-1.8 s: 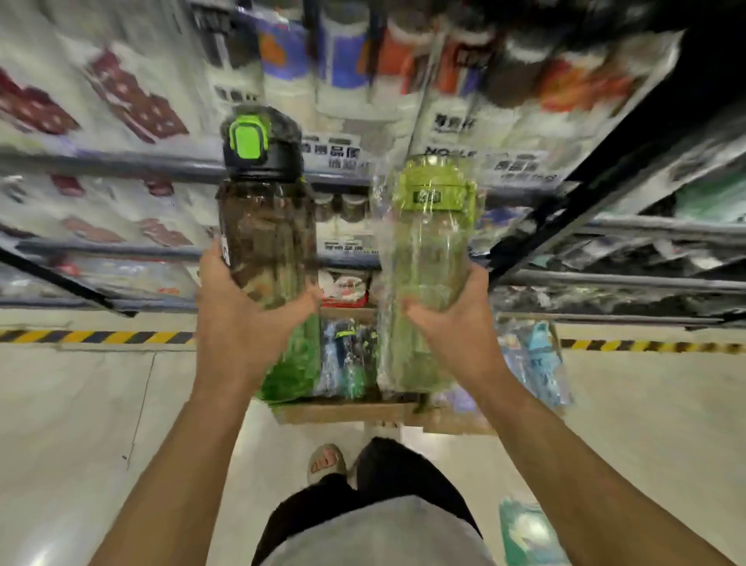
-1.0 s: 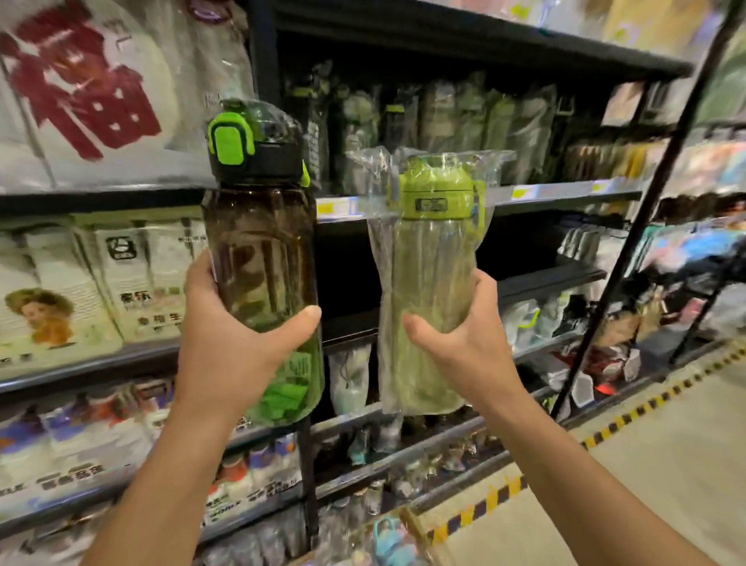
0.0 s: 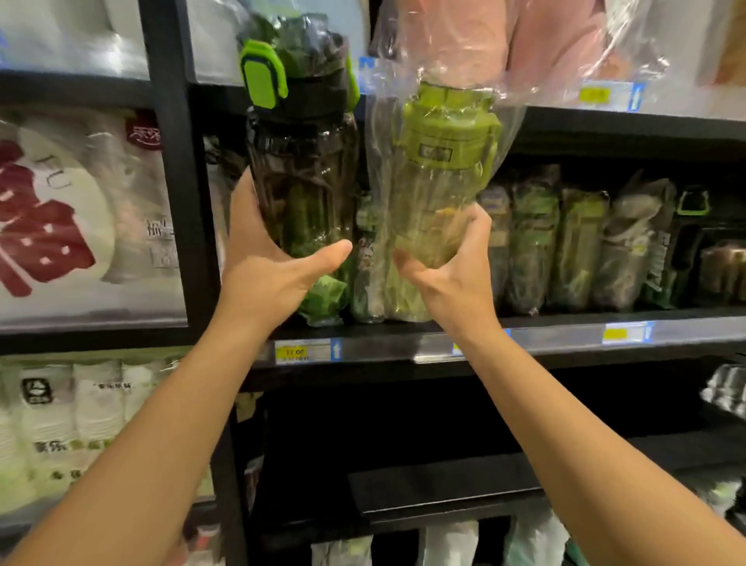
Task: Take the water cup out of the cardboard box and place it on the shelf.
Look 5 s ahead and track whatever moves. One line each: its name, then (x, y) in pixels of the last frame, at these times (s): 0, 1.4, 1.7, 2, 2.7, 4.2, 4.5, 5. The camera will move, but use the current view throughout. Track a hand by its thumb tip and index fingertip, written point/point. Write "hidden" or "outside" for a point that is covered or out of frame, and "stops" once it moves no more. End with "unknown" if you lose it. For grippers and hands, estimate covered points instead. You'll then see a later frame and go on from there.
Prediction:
smoky green sport bottle with green button: (305, 175) (295, 253) (299, 239) stops
wrapped lime green bottle: (434, 201) (366, 261) stops
left hand: (349, 240)/(276, 160) (318, 299)/(256, 255) (320, 335)/(286, 283) (280, 443)/(250, 389) outside outside outside outside
right hand: (396, 250)/(447, 214) (343, 280)/(397, 255) (355, 332)/(395, 305) (335, 461)/(383, 400) outside outside outside outside

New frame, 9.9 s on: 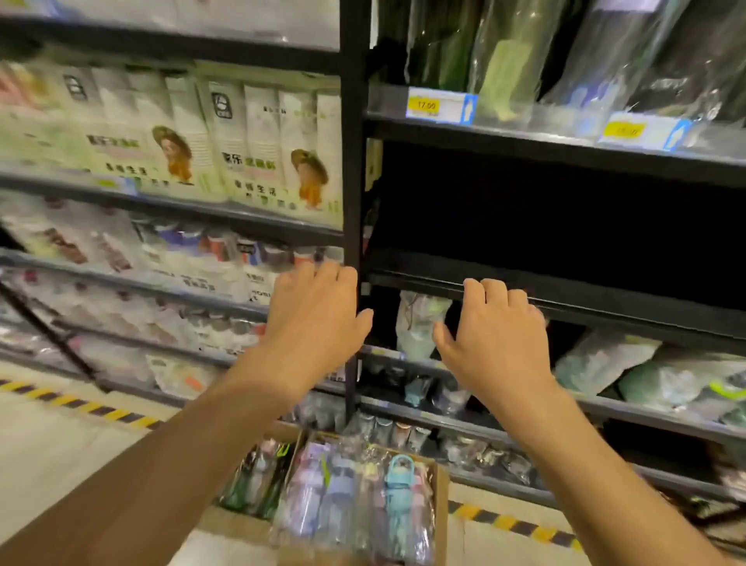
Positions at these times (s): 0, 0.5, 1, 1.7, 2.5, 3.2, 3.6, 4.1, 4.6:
wrapped gray bottle with orange latch: hidden hidden (201, 455) (201, 455) (210, 462) (184, 442) (97, 384) (20, 244) (143, 159)
wrapped black-green bottle with green lid band: hidden (239, 480) (239, 480) (239, 480) (244, 478) (238, 459) (179, 399) (133, 281) (290, 262)
left hand: (374, 304)/(351, 283) (152, 411)/(143, 388) (106, 429)/(104, 418) (210, 469)/(194, 465) (221, 485)/(205, 477) (197, 461)/(186, 448) (118, 417)/(111, 394) (53, 281)/(67, 239) (202, 250)/(165, 159)
right hand: (432, 316)/(467, 288) (236, 417)/(280, 381) (146, 427)/(185, 408) (212, 479)/(251, 466) (225, 491)/(258, 471) (215, 469)/(251, 460) (145, 423)/(192, 401) (92, 312)/(163, 277) (258, 315)/(341, 245)

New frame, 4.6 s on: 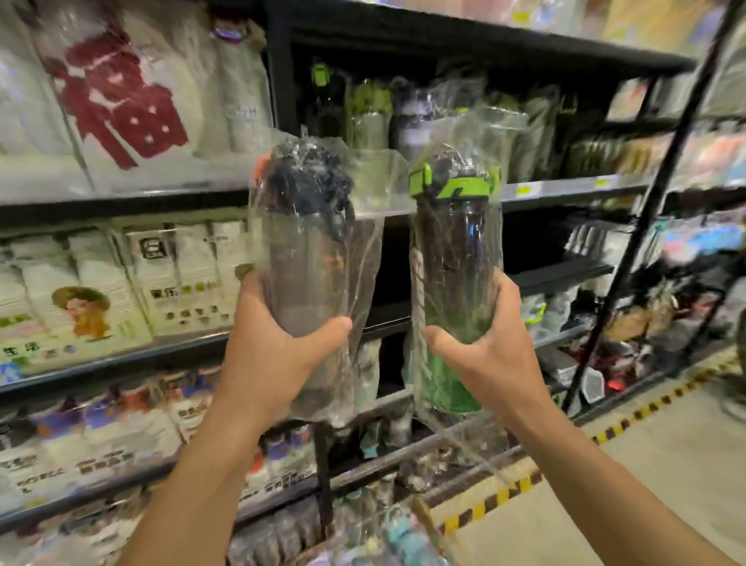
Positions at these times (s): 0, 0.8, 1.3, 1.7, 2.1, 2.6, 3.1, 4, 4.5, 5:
wrapped gray bottle with orange latch: (310, 278) (501, 142) (521, 111) (514, 116) (490, 142) stops
wrapped black-green bottle with green lid band: (457, 282) (601, 154) (591, 127) (558, 116) (524, 138) (523, 139) (531, 127) stops
left hand: (347, 321)/(297, 278) (528, 166)/(486, 144) (542, 134)/(502, 112) (528, 137)/(499, 120) (500, 160)/(475, 146) (499, 158)/(464, 151) (506, 170)/(476, 155) (451, 400)/(409, 402) (286, 531)/(236, 550) outside
right hand: (424, 326)/(481, 265) (576, 187)/(611, 149) (566, 156)/(593, 125) (538, 139)/(557, 111) (507, 161)/(514, 145) (505, 161)/(510, 154) (524, 167)/(527, 153) (477, 367)/(454, 334) (320, 468)/(308, 429) (208, 554)/(218, 521)

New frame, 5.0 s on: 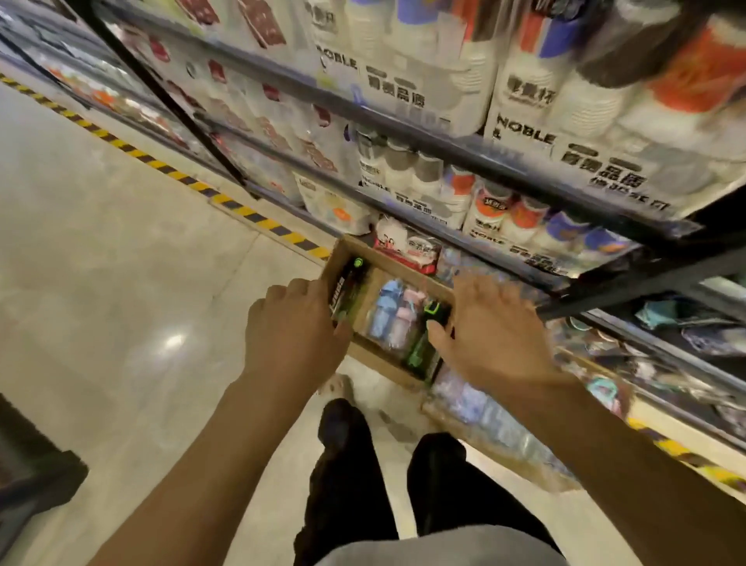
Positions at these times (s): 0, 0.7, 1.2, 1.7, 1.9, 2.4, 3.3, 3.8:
smoky green sport bottle with green button: (347, 288) (347, 288) (349, 287) (352, 292) (352, 291) (330, 254) hidden hidden
smoky green sport bottle with green loop: (428, 335) (428, 335) (425, 333) (422, 333) (418, 330) (421, 291) hidden hidden
left hand: (353, 313)/(324, 287) (358, 303)/(349, 286) (358, 307)/(336, 283) (360, 310)/(340, 284) (359, 311)/(341, 281) (342, 288)/(320, 247) unknown
right hand: (429, 316)/(458, 282) (390, 318)/(416, 314) (406, 334)/(440, 340) (405, 333)/(435, 339) (401, 330)/(433, 335) (398, 302)/(432, 282) unknown

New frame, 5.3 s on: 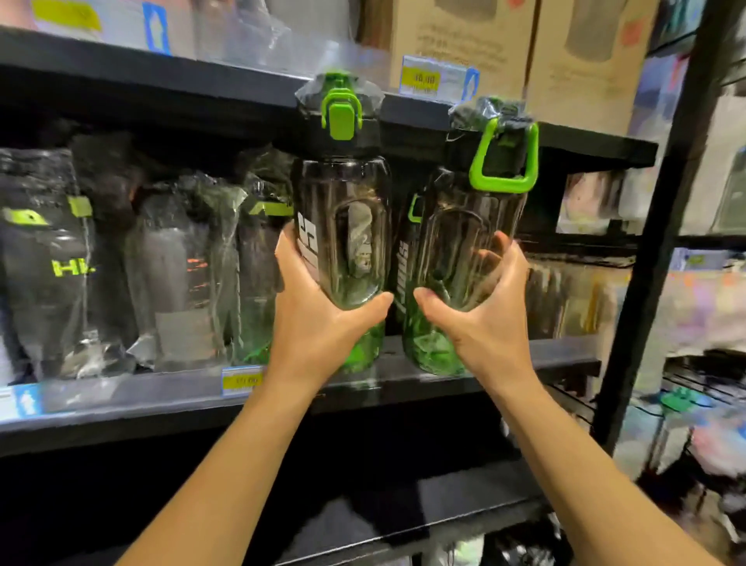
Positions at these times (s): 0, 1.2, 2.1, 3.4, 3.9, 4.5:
smoky green sport bottle with green button: (343, 224) (356, 263) (305, 272) hidden hidden hidden
smoky green sport bottle with green loop: (469, 239) (420, 264) (365, 277) hidden hidden hidden
left hand: (391, 298)/(300, 220) (381, 309)/(306, 261) (191, 441)/(171, 402) unknown
right hand: (418, 292)/(490, 232) (382, 299)/(418, 277) (274, 456)/(335, 402) unknown

